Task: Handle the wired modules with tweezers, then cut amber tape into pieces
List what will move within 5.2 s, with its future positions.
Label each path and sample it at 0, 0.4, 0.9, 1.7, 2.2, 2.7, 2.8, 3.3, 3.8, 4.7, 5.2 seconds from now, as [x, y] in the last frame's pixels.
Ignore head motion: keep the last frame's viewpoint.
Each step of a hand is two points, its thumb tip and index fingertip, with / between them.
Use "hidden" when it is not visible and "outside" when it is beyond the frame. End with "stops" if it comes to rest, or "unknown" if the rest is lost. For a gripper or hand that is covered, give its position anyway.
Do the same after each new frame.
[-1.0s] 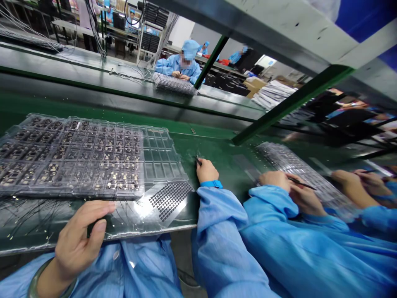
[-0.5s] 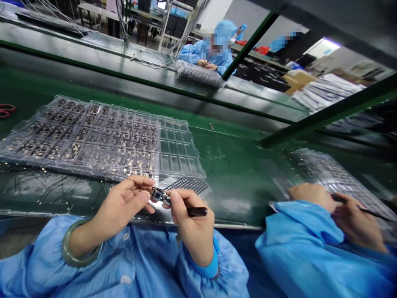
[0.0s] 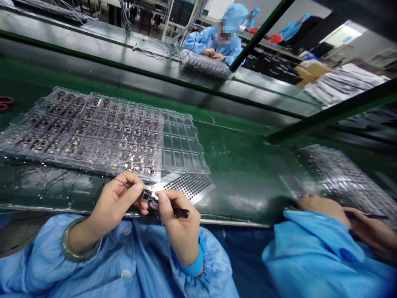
black tweezers: [177, 213] [177, 215] [201, 213] [194, 195] [194, 194] [194, 193] [197, 193] [194, 190] [195, 208] [186, 202] [193, 210]
small black wired module: [151, 199] [150, 200] [152, 217] [160, 227] [160, 227] [160, 226] [160, 226] [160, 226] [159, 204] [156, 195] [154, 199]
left hand: [142, 184]/[141, 189] [140, 185]/[139, 190] [146, 199]/[142, 206] [155, 218]/[158, 222] [155, 219]/[157, 221] [155, 218]/[156, 221] [155, 218]/[157, 220] [155, 218]/[157, 220] [152, 193]/[153, 197] [153, 185]/[147, 190] [152, 193]/[146, 195]
right hand: [160, 193]/[154, 199] [159, 196]/[153, 200] [188, 201]/[176, 205] [181, 186]/[182, 191] [182, 184]/[184, 190] [181, 185]/[183, 190] [182, 185]/[184, 190] [179, 184]/[182, 188] [189, 195]/[188, 200] [175, 189]/[174, 193] [189, 198]/[182, 200]

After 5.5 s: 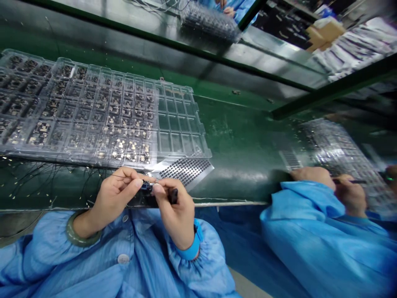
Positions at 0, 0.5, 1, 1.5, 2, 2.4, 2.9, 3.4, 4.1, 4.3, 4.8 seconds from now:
black tweezers: [172, 195] [166, 203] [122, 132] [94, 88] [95, 94] [101, 88] [86, 89] [79, 91] [93, 73] [96, 69] [82, 97]
small black wired module: [148, 188] [139, 201] hidden hidden hidden hidden hidden hidden hidden hidden hidden
left hand: [141, 178]/[138, 181] [137, 188]/[138, 195] [99, 207]/[109, 174] [96, 173]/[97, 159] [99, 162]/[98, 147] [100, 164]/[101, 149] [24, 91]/[34, 85] [63, 91]/[76, 87] [67, 77]/[64, 80] [62, 78]/[64, 81] [57, 108]/[53, 94]
right hand: [160, 184]/[158, 185] [146, 196]/[145, 204] unknown

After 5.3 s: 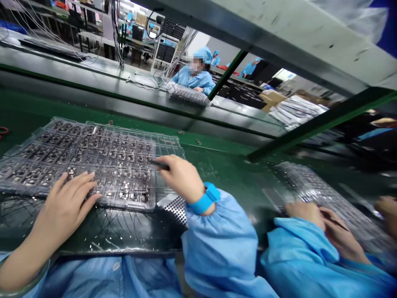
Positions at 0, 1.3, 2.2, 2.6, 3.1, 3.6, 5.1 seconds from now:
black tweezers: [159, 165] hidden [154, 228] [155, 236] [154, 238] [154, 242] [186, 217]
small black wired module: [198, 142] hidden [121, 228] [125, 231] [126, 228] [126, 228] [160, 253]
left hand: [97, 195]/[95, 186] [110, 194]/[119, 191] [127, 213]/[126, 219] [123, 219]/[124, 221] [125, 221]/[123, 222] [125, 222]/[124, 225] [150, 250]/[152, 253]

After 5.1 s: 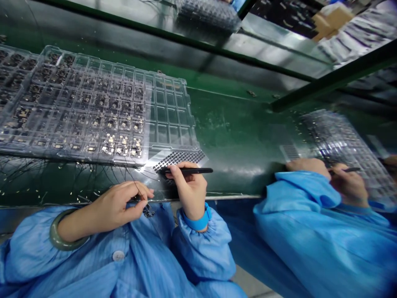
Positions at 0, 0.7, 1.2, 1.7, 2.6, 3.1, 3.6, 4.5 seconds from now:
black tweezers: [186, 171] [184, 168] [186, 167] [187, 168] [178, 191] [169, 185] [167, 187] [169, 199]
small black wired module: [148, 210] [148, 210] [148, 211] [148, 210] [142, 181] [137, 177] [137, 176] [139, 189]
left hand: [143, 201]/[146, 204] [144, 201]/[146, 205] [145, 202]/[147, 205] [144, 201]/[148, 204] [134, 172]/[132, 175] [131, 169]/[129, 170] [130, 169]/[130, 173] [132, 181]/[130, 182]
right hand: [173, 164]/[175, 166] [170, 162]/[172, 167] [170, 161]/[173, 165] [172, 161]/[174, 165] [168, 184]/[173, 182] [154, 177]/[160, 176] [149, 180]/[157, 179] [148, 186]/[147, 187]

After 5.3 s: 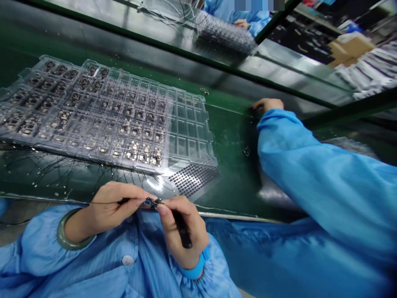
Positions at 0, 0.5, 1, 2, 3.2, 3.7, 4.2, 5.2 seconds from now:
black tweezers: [181, 228] [159, 212] [128, 189] [96, 108] hidden hidden hidden hidden
small black wired module: [153, 203] [135, 208] [98, 171] hidden hidden hidden hidden hidden
amber tape strip: hidden hidden hidden hidden hidden outside hidden [116, 135]
left hand: [141, 199]/[147, 195] [127, 196]/[134, 203] [75, 186]/[91, 152] outside outside outside outside/[8, 134] [72, 167]/[73, 199]
right hand: [162, 204]/[159, 206] [137, 222]/[138, 208] [105, 172]/[106, 179] [90, 111]/[92, 106] unknown

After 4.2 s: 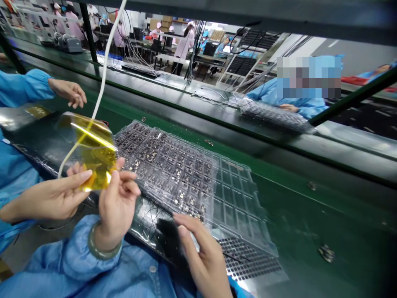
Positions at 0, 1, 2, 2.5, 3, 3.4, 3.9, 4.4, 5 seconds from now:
amber tape strip: [93, 151] [200, 195] [176, 180] [173, 182] [167, 196] [150, 198] stops
left hand: [112, 170]/[124, 167] [141, 199]/[131, 225] [130, 170]/[129, 167] unknown
right hand: [180, 227]/[173, 219] [259, 208]/[257, 205] [228, 209]/[224, 207] [231, 216]/[223, 211] [187, 213]/[181, 210] [173, 211]/[165, 208] [172, 212]/[166, 208] [177, 210]/[174, 216] [177, 209]/[172, 213]

